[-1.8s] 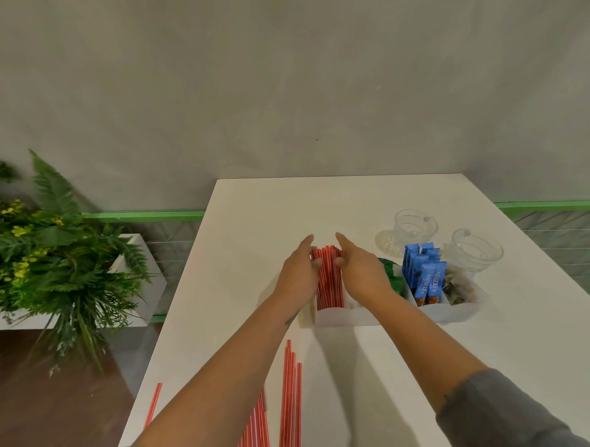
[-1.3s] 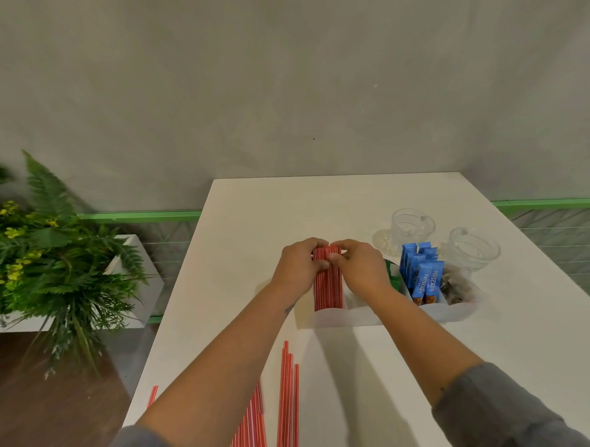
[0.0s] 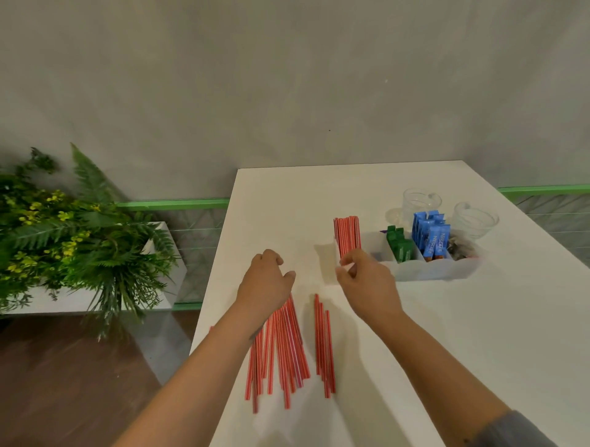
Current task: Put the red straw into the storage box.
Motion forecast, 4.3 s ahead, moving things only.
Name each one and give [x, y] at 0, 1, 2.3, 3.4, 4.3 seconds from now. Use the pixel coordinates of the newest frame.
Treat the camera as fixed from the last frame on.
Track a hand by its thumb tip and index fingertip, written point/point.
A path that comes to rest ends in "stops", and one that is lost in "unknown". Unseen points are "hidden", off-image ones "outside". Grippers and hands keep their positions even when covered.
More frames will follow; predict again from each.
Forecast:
handful of red straws: [288, 346] [267, 355] [279, 302] [351, 296] [356, 218]
left hand: [293, 269]/[281, 259] [263, 337]/[260, 347] [284, 292]/[296, 297] [357, 288]/[371, 276] [359, 222]/[364, 221]
right hand: [339, 264]/[341, 261] [312, 343]/[313, 327] [283, 309]/[286, 306] [350, 274]/[343, 251] [353, 202]/[349, 204]

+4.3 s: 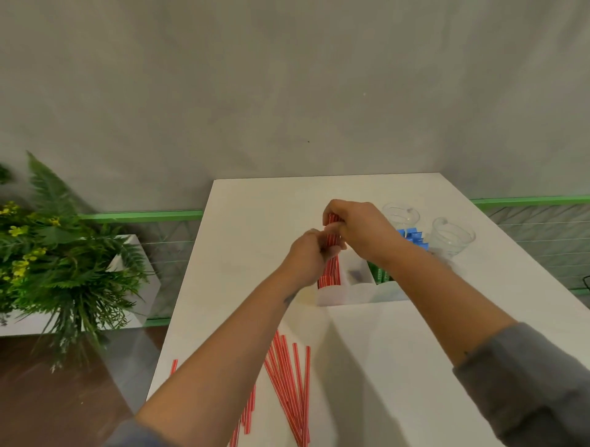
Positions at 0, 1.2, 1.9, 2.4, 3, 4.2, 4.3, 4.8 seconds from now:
bundle of red straws: [329, 272] [327, 261] stops
handful of red straws: [290, 385] [290, 385] [290, 385] [290, 385] [282, 370] [273, 335] [274, 335] [278, 325]
left hand: [336, 241]/[341, 239] [326, 260]/[310, 222] [312, 246]/[302, 217] [274, 298]/[261, 279] [271, 383]/[241, 355] [273, 331]/[291, 337] [274, 327]/[289, 331] [283, 324]/[302, 326]
right hand: [329, 221]/[325, 224] [329, 233]/[319, 220] [326, 240]/[320, 220] [304, 286]/[305, 270] [260, 384]/[310, 356] [275, 359]/[283, 337] [276, 358]/[284, 335] [284, 335]/[289, 325]

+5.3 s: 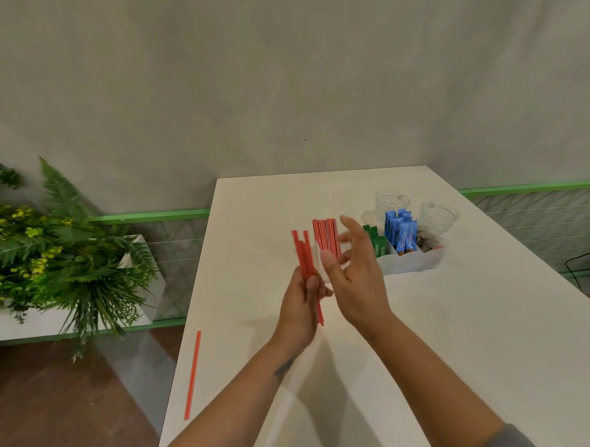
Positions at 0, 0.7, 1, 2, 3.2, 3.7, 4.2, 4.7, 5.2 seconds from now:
handful of red straws: [309, 274] [328, 303] [334, 285] [333, 239] hidden hidden hidden hidden hidden
small bunch of red straws: hidden [285, 331] [285, 331] [285, 331] [285, 331] [279, 343] [272, 346] [284, 326] [282, 325]
single red straw: [193, 374] [193, 374] [193, 374] [193, 374] hidden [197, 375] [212, 363] [227, 351] [235, 355]
left hand: [315, 266]/[328, 267] [336, 307]/[352, 302] [335, 294]/[349, 296] [335, 240]/[326, 239] [251, 285]/[236, 276] [219, 349]/[196, 341] [261, 331]/[264, 327] [278, 331]/[272, 323] [272, 322]/[277, 310]
right hand: [324, 247]/[338, 217] [318, 289]/[309, 270] [335, 281]/[324, 278] [326, 227]/[327, 220] [293, 277]/[295, 268] [264, 348]/[298, 322] [273, 342]/[281, 337] [303, 321]/[304, 324] [307, 313]/[310, 312]

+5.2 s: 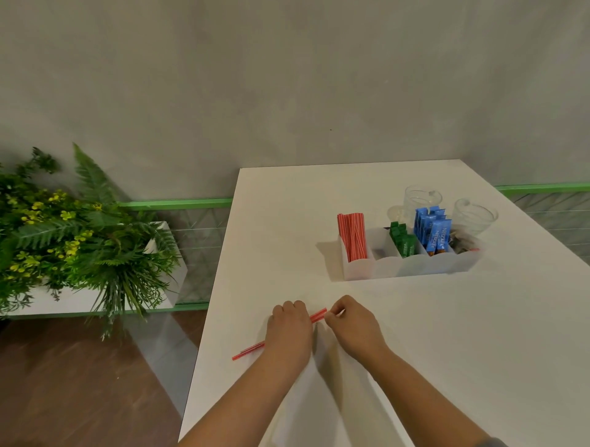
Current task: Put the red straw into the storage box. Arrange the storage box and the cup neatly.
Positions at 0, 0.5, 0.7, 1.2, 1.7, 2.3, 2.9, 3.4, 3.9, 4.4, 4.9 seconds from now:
small bunch of red straws: [304, 323] [311, 304] [309, 279] [328, 278] [334, 297] [351, 271] [359, 227] hidden hidden hidden hidden
left hand: [293, 318]/[298, 306] [311, 292]/[328, 295] [307, 267]/[321, 261] [324, 277]/[343, 268] [326, 287]/[345, 290] [341, 277]/[357, 287] [364, 249]/[336, 218] [367, 265]/[329, 227] [364, 264]/[329, 229] [364, 253]/[337, 234] [358, 250]/[349, 234]
right hand: [329, 310]/[331, 310] [322, 262]/[337, 243] [314, 291]/[314, 282] [326, 307]/[321, 315] [323, 273]/[318, 232] [352, 258]/[336, 249] [349, 220]/[347, 220] [343, 225]/[338, 210] [346, 216]/[351, 196] [457, 243]/[471, 230] [465, 250]/[467, 240]

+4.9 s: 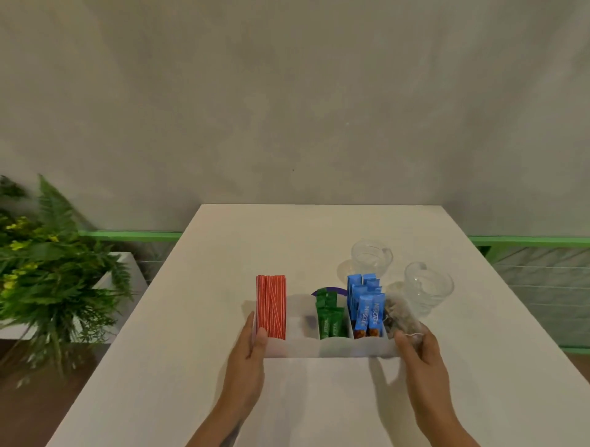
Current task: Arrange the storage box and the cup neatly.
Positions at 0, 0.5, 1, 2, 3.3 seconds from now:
white storage box: [336, 332] [296, 281] [278, 265] [265, 267] [265, 267]
clear glass cup: [427, 287] [427, 287] [427, 287] [427, 287] [400, 256]
bundle of red straws: [272, 307] [239, 257] [227, 242] stops
left hand: [263, 324]/[261, 301] [226, 273]/[227, 259] [215, 256]/[218, 246] [318, 245]/[321, 224] [389, 264]/[352, 229]
right hand: [398, 334]/[408, 318] [339, 285]/[362, 267] [318, 269]/[340, 252] [392, 292]/[405, 266] [389, 272]/[412, 228]

